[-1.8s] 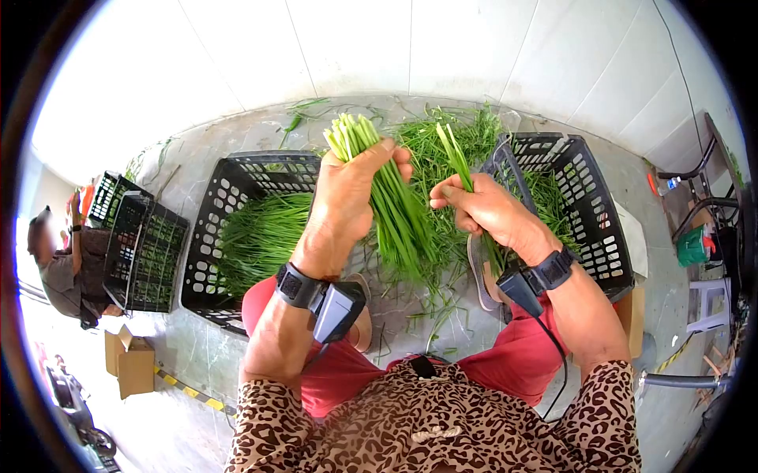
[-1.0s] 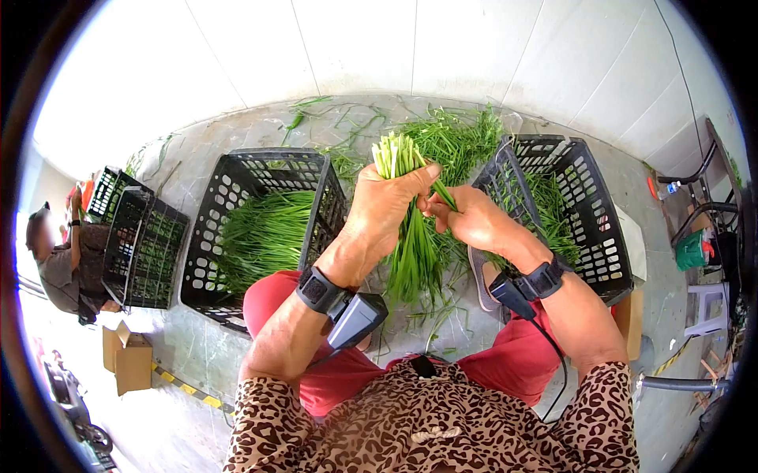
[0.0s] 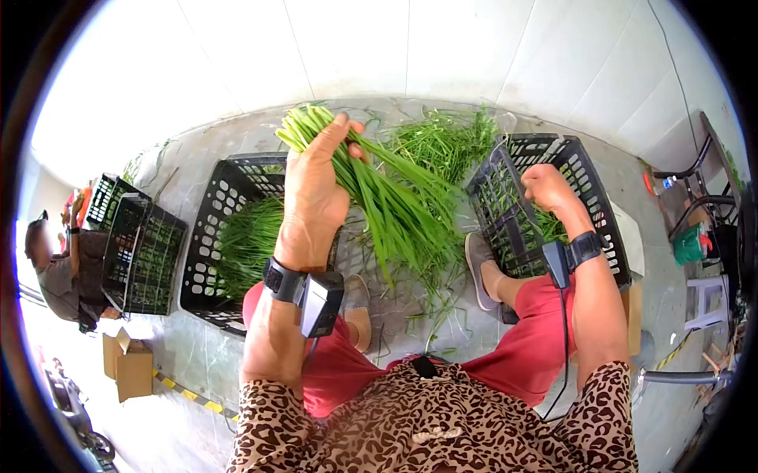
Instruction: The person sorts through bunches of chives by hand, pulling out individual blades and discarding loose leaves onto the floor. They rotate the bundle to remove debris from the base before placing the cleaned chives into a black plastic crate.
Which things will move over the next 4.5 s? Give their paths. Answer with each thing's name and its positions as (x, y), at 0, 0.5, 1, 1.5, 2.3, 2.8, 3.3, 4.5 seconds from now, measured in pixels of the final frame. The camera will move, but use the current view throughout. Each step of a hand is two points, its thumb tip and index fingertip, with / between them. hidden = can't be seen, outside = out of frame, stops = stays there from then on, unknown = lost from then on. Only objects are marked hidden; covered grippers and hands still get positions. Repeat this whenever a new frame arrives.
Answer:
large bunch of green chives: (373, 187) (412, 200) (424, 209) (421, 201) (371, 183) (443, 245) (457, 271) (448, 253)
left hand: (343, 119)/(340, 124) (415, 152)/(419, 154) (431, 164)/(432, 143) (416, 152)/(427, 155) (328, 112)/(336, 115) (477, 234)/(476, 224) (489, 270)/(490, 256) (476, 237)/(476, 220)
right hand: (524, 182)/(522, 184) (423, 219)/(417, 160) (413, 249)/(404, 241) (421, 239)/(416, 241) (495, 205)/(491, 198) (518, 138)/(459, 133) (489, 174)/(433, 167) (458, 209)/(416, 204)

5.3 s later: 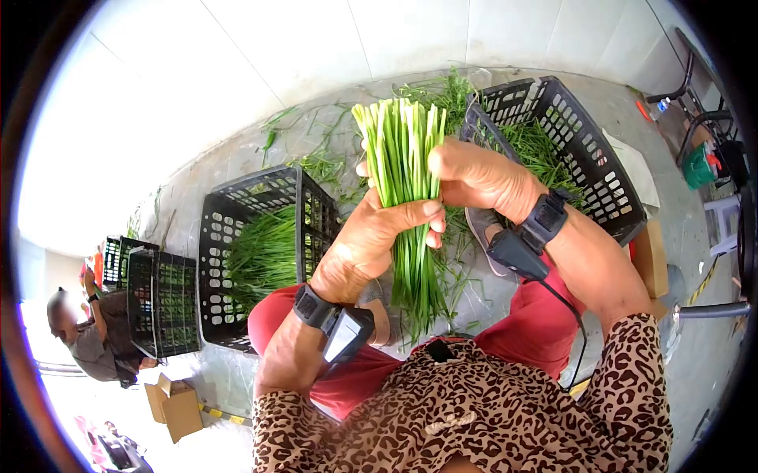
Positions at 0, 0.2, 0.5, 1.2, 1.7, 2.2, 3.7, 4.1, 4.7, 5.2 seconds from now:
large bunch of green chives: (410, 207) (418, 212) (423, 200) (473, 161) (475, 159) (484, 150) (470, 146) (483, 143) (485, 152) (480, 151)
left hand: (439, 206)/(437, 196) (448, 210)/(447, 205) (453, 225)/(456, 213) (435, 186)/(466, 211) (424, 175)/(464, 206) (431, 204)/(433, 212) (393, 200)/(392, 190) (384, 205)/(385, 203) (400, 187)/(399, 191) (427, 206)/(430, 219)
right hand: (438, 158)/(385, 175) (402, 198)/(375, 189) (399, 159)/(382, 163) (490, 72)/(483, 79) (505, 68)/(498, 72) (515, 69)/(511, 73) (499, 63)/(501, 68) (512, 51)/(509, 55) (506, 53)/(495, 55) (497, 57)/(486, 58)

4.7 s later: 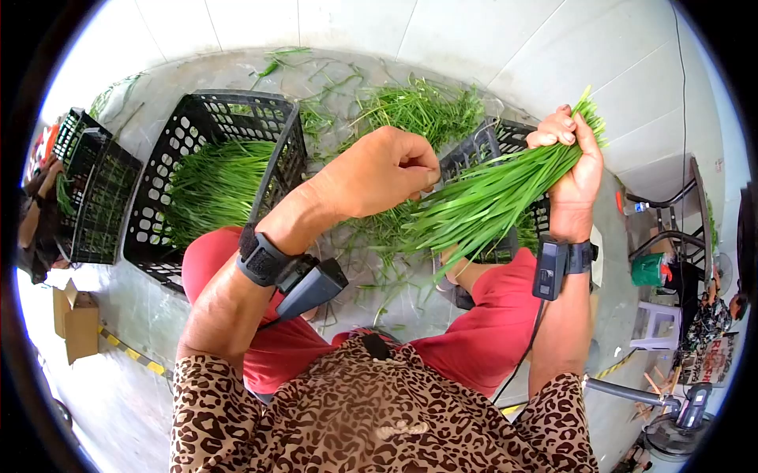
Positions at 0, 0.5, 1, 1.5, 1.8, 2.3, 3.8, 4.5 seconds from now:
large bunch of green chives: (514, 182) (511, 179) (510, 175) (505, 176) (503, 177) (504, 175) (452, 172) (436, 156)
left hand: (433, 176)/(426, 179) (467, 210)/(456, 222) (466, 239)/(460, 235) (454, 224)/(464, 227) (449, 220)/(463, 225) (432, 230)/(444, 221) (459, 208)/(447, 221) (399, 173)/(405, 128)
right hand: (580, 115)/(571, 111) (572, 113)/(563, 109) (562, 112)/(554, 109) (556, 111)/(546, 107) (550, 111)/(540, 107) (554, 111)/(548, 111) (499, 115)/(442, 102) (441, 121)/(417, 125)

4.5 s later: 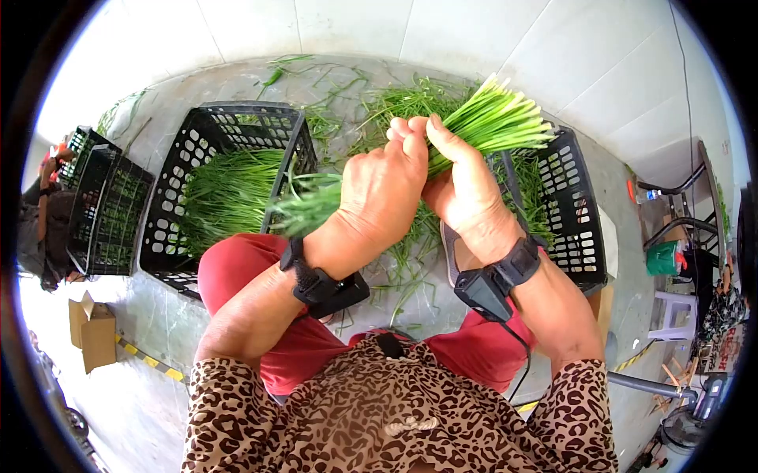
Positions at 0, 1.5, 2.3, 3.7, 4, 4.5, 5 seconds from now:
large bunch of green chives: (436, 154) (499, 153) stops
left hand: (402, 172)/(405, 128) (431, 151)/(430, 154) (418, 123)/(424, 134) (448, 196)/(440, 196) (452, 184)/(457, 196) (450, 173)/(458, 192) (461, 204)/(457, 205)
right hand: (438, 119)/(415, 124) (575, 92)/(565, 100) (572, 92)/(562, 103) (548, 90)/(538, 100) (544, 88)/(534, 100) (545, 88)/(534, 98) (537, 88)/(527, 100)

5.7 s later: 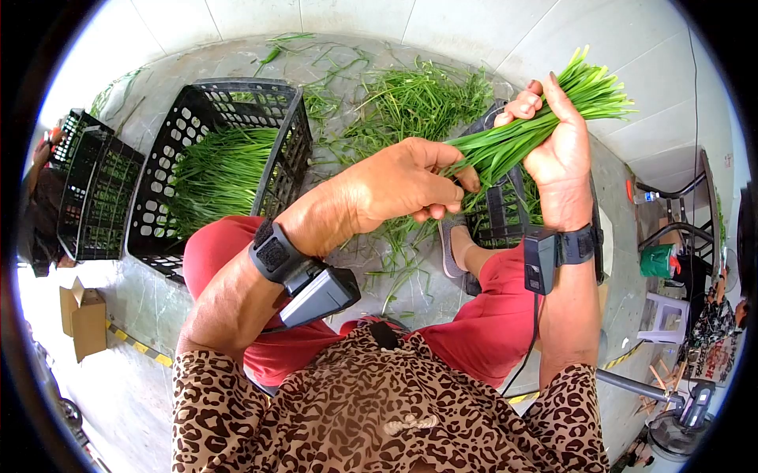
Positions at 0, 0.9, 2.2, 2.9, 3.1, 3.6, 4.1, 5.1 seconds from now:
large bunch of green chives: (505, 144) hidden (495, 143) (489, 144) (488, 146) (488, 148) (499, 147) (500, 152)
left hand: (468, 194)/(474, 193) (470, 192)/(459, 182) (479, 188)/(472, 178) (468, 170)/(464, 175) (466, 173)/(465, 184) (463, 188)/(480, 192) (471, 189)/(481, 192) (459, 193)/(482, 199)

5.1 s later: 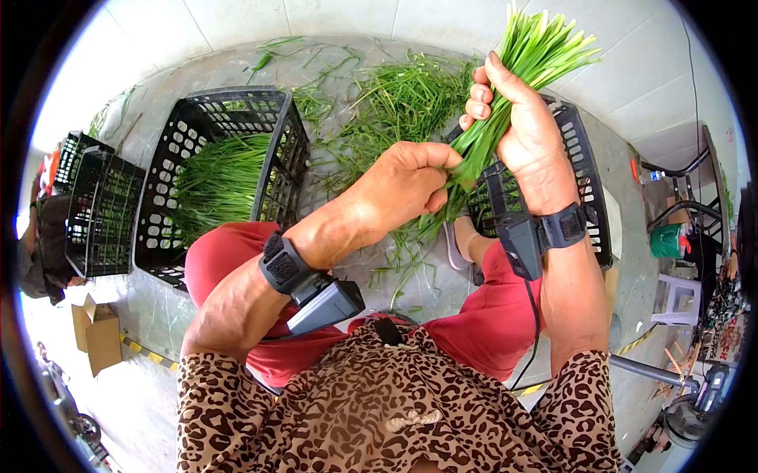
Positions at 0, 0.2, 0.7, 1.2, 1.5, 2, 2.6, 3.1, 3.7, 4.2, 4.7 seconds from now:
large bunch of green chives: (486, 136) (484, 136) (496, 132) (500, 130) (498, 129) (493, 136) (490, 138) (489, 135) (487, 131) (484, 133) (482, 138)
left hand: (445, 181)/(470, 186) (440, 184)/(462, 197) (443, 291)/(469, 261) (421, 261)/(420, 248) (450, 294)/(460, 276) (441, 138)/(432, 118) (440, 151)/(441, 159) (412, 124)/(415, 113) (436, 181)/(433, 159) (454, 176)/(452, 183) (448, 132)/(457, 159)
right hand: (495, 58)/(480, 78) (495, 56)/(479, 76) (525, 56)/(509, 71) (543, 54)/(529, 70) (551, 58)/(538, 69) (558, 57)/(542, 67) (552, 56)/(533, 64) (549, 54)/(531, 64) (541, 52)/(524, 62) (536, 52)/(519, 63) (533, 52)/(515, 63)

